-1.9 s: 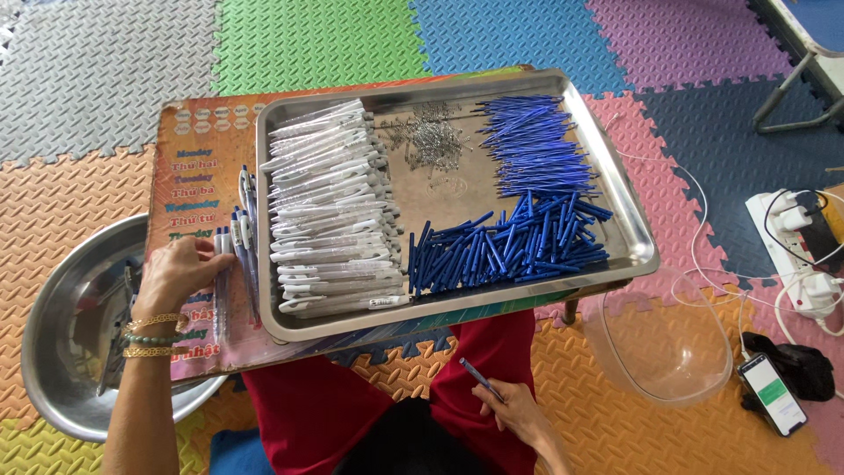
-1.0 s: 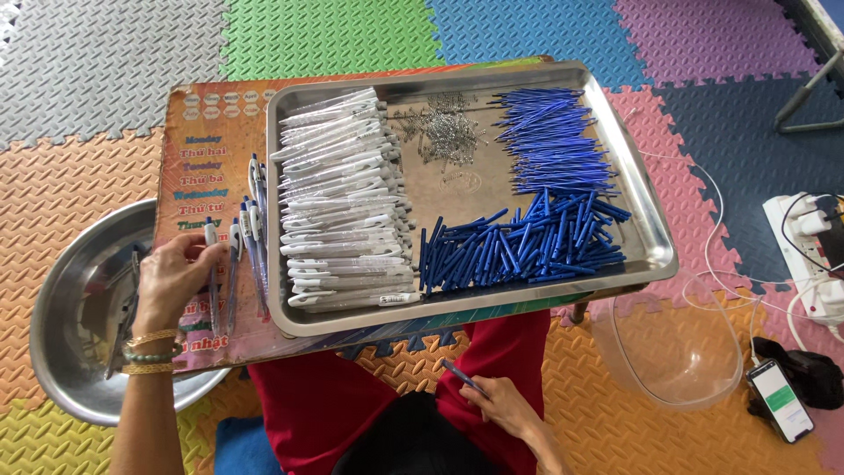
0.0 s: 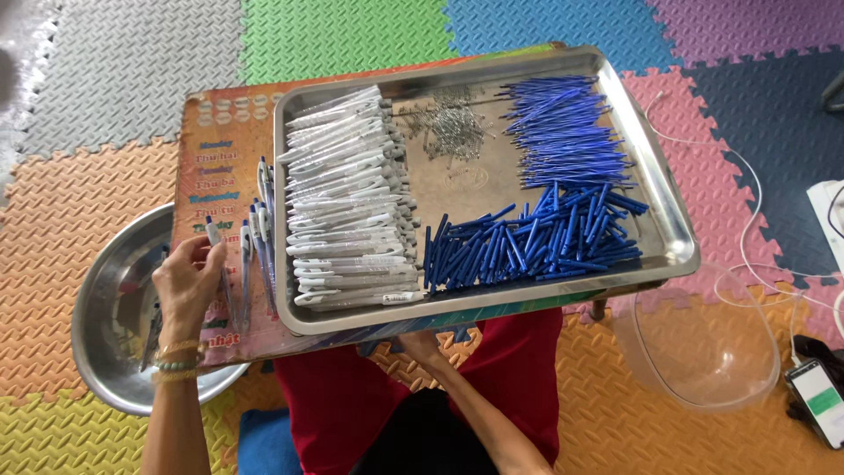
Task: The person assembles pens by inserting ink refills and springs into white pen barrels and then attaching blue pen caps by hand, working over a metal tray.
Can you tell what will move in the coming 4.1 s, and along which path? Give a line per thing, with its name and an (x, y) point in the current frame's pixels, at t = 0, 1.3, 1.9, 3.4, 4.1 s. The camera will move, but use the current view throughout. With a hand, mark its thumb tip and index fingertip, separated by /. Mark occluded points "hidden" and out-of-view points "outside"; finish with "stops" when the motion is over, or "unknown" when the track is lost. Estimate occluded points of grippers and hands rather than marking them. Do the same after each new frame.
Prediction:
clear pen with blue top: hidden (501, 351) (567, 286) (562, 224) (520, 160)
white and clear pen: (222, 268) (399, 285) (408, 285) (433, 278) (447, 296)
blue pen plunger cap: (208, 219) (416, 227) (433, 219) (461, 223) (485, 233)
left hand: (220, 248)/(212, 239) (399, 271)/(421, 252) (408, 251)/(435, 234) (438, 258)/(463, 236) (458, 278)/(477, 237)
right hand: (390, 339)/(392, 337) (476, 367)/(472, 389) (503, 270)/(513, 279) (498, 223)/(482, 233) (497, 197)/(483, 214)

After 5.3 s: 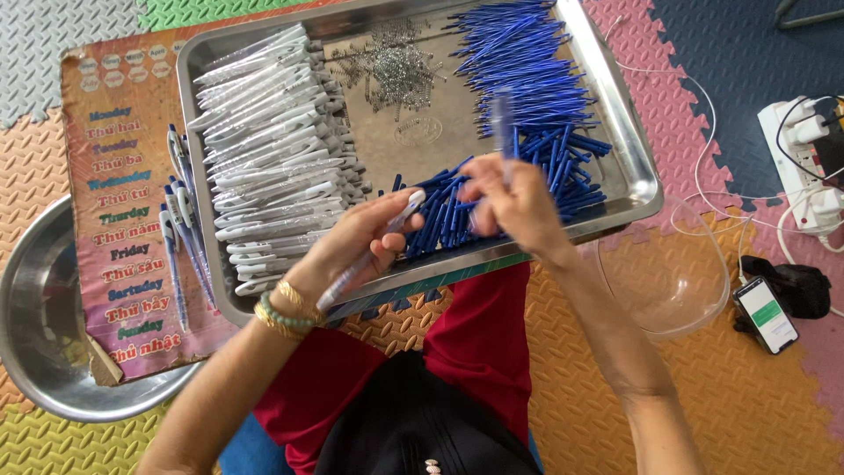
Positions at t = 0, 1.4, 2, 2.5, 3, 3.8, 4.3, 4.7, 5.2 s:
clear pen with blue top: (504, 135) (592, 90) (618, 61) (623, 60) (466, 98) (467, 169) (542, 239) (560, 214) (307, 101)
white and clear pen: (371, 252) (321, 169) (361, 112) (398, 93) (287, 185) (282, 195) (276, 197) stops
left hand: (403, 197)/(421, 190) (309, 181)/(327, 172) (351, 101)/(347, 122) (368, 61)/(365, 86) (264, 192)/(271, 178) (268, 208)/(278, 191) (266, 209)/(266, 186) (268, 208)/(260, 181) (254, 216)/(239, 186)
right hand: (476, 167)/(463, 175) (545, 93)/(540, 90) (574, 60)/(569, 64) (591, 67)/(583, 69) (476, 124)/(475, 122) (448, 179)/(443, 175) (496, 241)/(481, 241) (519, 191)/(518, 165) (340, 163)/(311, 52)

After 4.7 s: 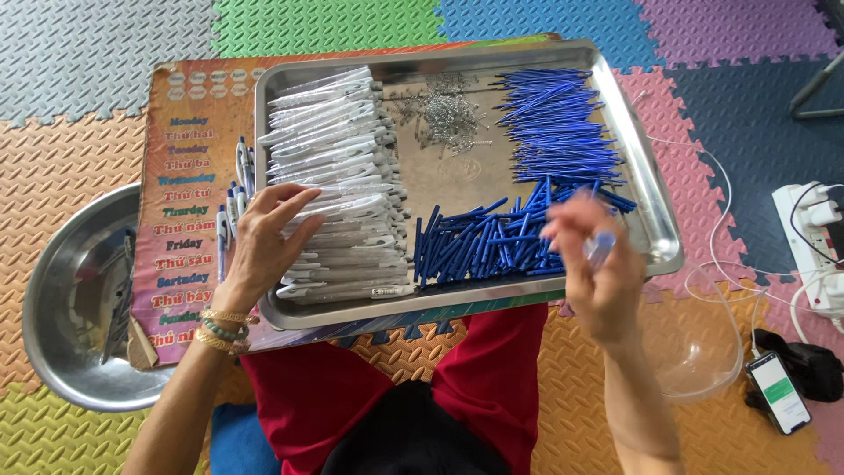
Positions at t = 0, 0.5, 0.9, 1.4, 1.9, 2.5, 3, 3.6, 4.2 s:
clear pen with blue top: (600, 249) (413, 123) (393, 76) (380, 78) (420, 157) (499, 280) (503, 353) (507, 341) (509, 342)
left hand: (320, 218)/(319, 192) (307, 223)/(300, 194) (290, 225)/(279, 197) (264, 232)/(250, 204) (270, 232)/(257, 204) (187, 218)/(172, 197) (189, 322)/(151, 303) (76, 278)/(88, 285) (222, 246)/(212, 222)
right hand: (563, 225)/(564, 202) (428, 177)/(425, 86) (408, 123)/(453, 9) (392, 131)/(423, 22) (428, 201)/(425, 127) (482, 301)/(466, 300) (493, 364)/(485, 369) (495, 350)/(485, 356) (495, 351)/(483, 355)

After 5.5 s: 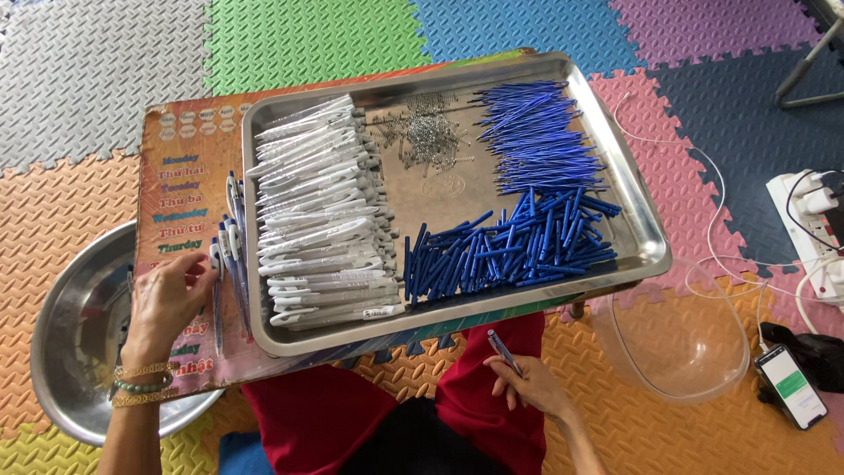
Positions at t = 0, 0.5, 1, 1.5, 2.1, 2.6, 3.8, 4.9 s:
clear pen with blue top: (505, 354) (506, 356) (533, 374) (501, 307) (496, 295) (499, 339) (533, 161) (547, 153)
white and clear pen: (216, 294) (212, 298) (265, 303) (381, 290) (398, 286) (401, 285) (408, 322) (398, 312)
blue pen plunger cap: (214, 240) (211, 244) (245, 230) (389, 221) (407, 223) (414, 221) (467, 231) hidden
thin blue ink refill: hidden hidden hidden hidden hidden hidden (447, 263) (444, 242)
left hand: (216, 274)/(209, 259) (216, 280)/(218, 265) (249, 281)/(265, 242) (371, 267)/(396, 254) (393, 269)/(414, 255) (397, 266)/(416, 250) (420, 290)/(445, 261) (417, 275)/(439, 253)
right hand: (492, 364)/(482, 371) (494, 366)/(483, 372) (505, 388)/(475, 392) (422, 291)/(434, 279) (415, 279)/(427, 276) (425, 295)/(429, 304) (490, 185)/(485, 198) (573, 168)/(557, 167)

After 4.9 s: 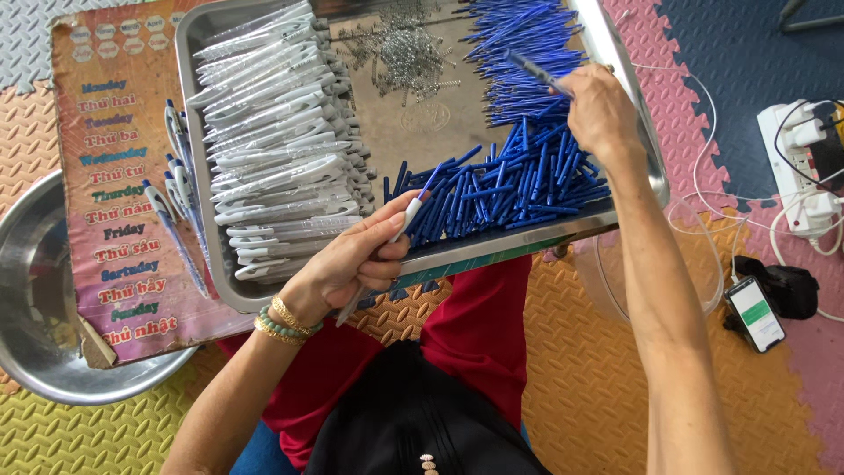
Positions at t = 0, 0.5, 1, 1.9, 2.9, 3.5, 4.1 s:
clear pen with blue top: (543, 77) (495, 132) (630, 43) (467, 114) (584, 154) (506, 312) (498, 290)
white and clear pen: (381, 259) (388, 257) (358, 255) hidden hidden (266, 120) hidden
left hand: (400, 219)/(424, 193) (406, 218)/(427, 192) (384, 214)/(401, 191) (414, 154)/(387, 164) (408, 103)/(387, 120) (269, 127)/(269, 116) (291, 161)/(261, 105)
right hand: (571, 94)/(553, 94) (468, 169)/(454, 162) (595, 50)/(585, 62) (434, 128)/(417, 144) (526, 175)/(508, 163) (491, 320)/(486, 332) (487, 302)/(478, 315)

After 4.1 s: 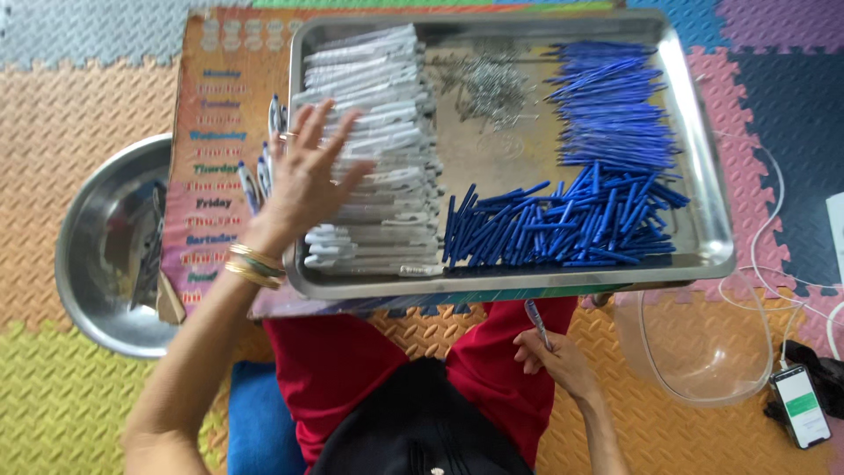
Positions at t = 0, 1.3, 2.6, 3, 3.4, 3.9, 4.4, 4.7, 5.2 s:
clear pen with blue top: (538, 325) (540, 326) (547, 326) (540, 328) (595, 354) (536, 282) (533, 289) (539, 293) (552, 322)
white and clear pen: (252, 198) (252, 198) (251, 215) (243, 229) (290, 256) (408, 273) (422, 269) (428, 268) (443, 264)
left hand: (370, 166)/(357, 112) (268, 126)/(263, 125) (254, 203)/(241, 204) (250, 203)/(245, 204) (306, 241)/(323, 209) (412, 269)/(434, 236) (423, 259)/(444, 241) (432, 260)/(447, 238) (444, 251)/(457, 232)
right hand: (525, 334)/(513, 346) (527, 335)/(512, 341) (531, 335)/(518, 340) (527, 336)/(516, 344) (559, 355)/(515, 350) (459, 267)/(468, 265) (451, 267)/(462, 266) (454, 267)/(465, 267) (478, 274)/(481, 280)

